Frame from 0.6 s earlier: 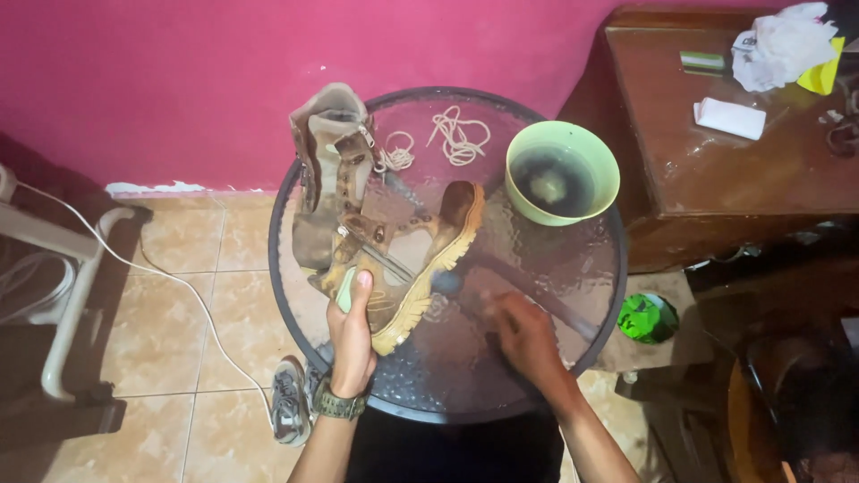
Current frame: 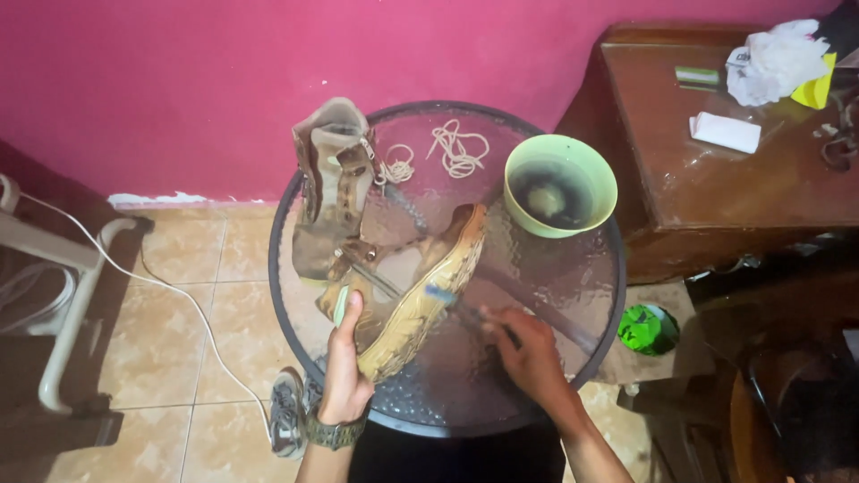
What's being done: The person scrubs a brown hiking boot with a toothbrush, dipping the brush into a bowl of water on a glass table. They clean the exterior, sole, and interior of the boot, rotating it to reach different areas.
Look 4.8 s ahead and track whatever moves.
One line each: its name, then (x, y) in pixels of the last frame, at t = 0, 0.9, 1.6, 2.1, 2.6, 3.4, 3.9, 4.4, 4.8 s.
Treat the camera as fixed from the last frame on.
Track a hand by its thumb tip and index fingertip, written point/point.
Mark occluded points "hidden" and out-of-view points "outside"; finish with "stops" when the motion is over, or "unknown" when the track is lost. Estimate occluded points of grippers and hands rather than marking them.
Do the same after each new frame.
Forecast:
brown hiking boot: (403, 293) (412, 290) (414, 292) stops
blue toothbrush: (472, 314) (469, 305) (457, 325) (461, 325) (477, 304) (450, 341) (482, 309) (466, 320) (475, 308)
left hand: (354, 292)/(370, 279) (364, 290)/(373, 280) (371, 291)/(377, 283) (375, 295)/(385, 290) (373, 294)/(385, 286) (374, 292)/(383, 285) (377, 294)/(377, 288) (376, 293)/(379, 289) (373, 284)/(366, 299)
right hand: (487, 328)/(482, 311) (482, 328)/(478, 313) (481, 339)/(469, 323) (493, 325)/(471, 318) (510, 322)/(492, 301) (471, 348)/(463, 340) (501, 317)/(502, 326) (489, 323)/(486, 328) (503, 321)/(505, 330)

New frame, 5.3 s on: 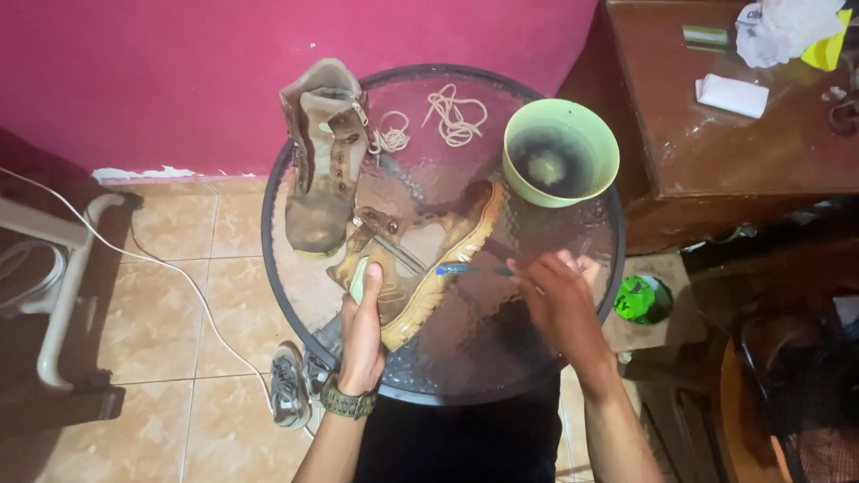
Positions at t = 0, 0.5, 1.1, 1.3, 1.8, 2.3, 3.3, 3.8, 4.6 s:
brown hiking boot: (419, 259) (417, 263) (417, 264) (420, 266) (426, 269) (435, 269) (411, 263) (411, 267) (421, 273)
blue toothbrush: (491, 271) (478, 287) (464, 308) (473, 300) (483, 292) (500, 295) (520, 263) (534, 244) (529, 279)
left hand: (377, 253)/(359, 278) (374, 266)/(382, 264) (375, 269)/(385, 263) (378, 272)/(396, 273) (387, 277)/(400, 275) (400, 284)/(387, 262) (375, 275)/(382, 277) (376, 277)/(367, 256) (380, 279)/(370, 252)
right hand: (514, 285)/(515, 288) (502, 295)/(499, 299) (489, 315)/(476, 304) (494, 308)/(486, 300) (499, 304)/(495, 292) (511, 307)/(508, 297) (534, 272)/(531, 269) (543, 254)/(541, 245) (538, 285)/(539, 280)

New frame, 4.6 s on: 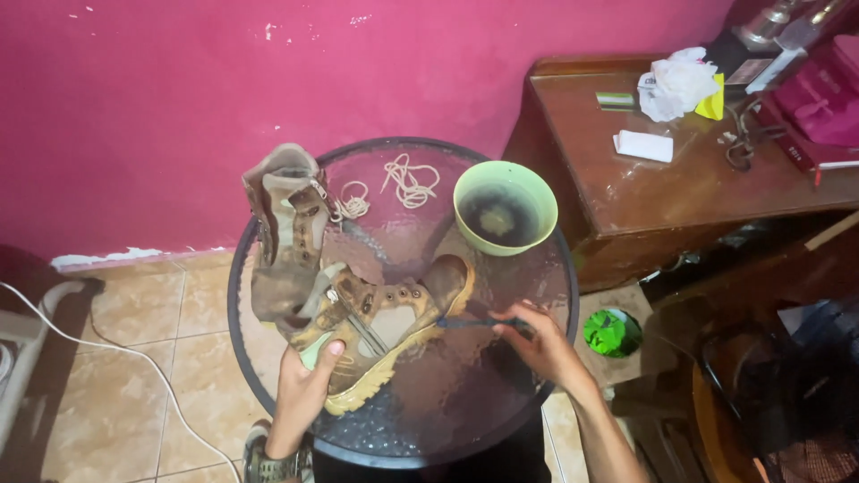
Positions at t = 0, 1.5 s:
brown hiking boot: (381, 329) (401, 333)
blue toothbrush: (486, 322) (510, 311)
left hand: (339, 340)/(330, 314) (377, 380)/(337, 330)
right hand: (495, 327)/(495, 322) (519, 332)/(514, 332)

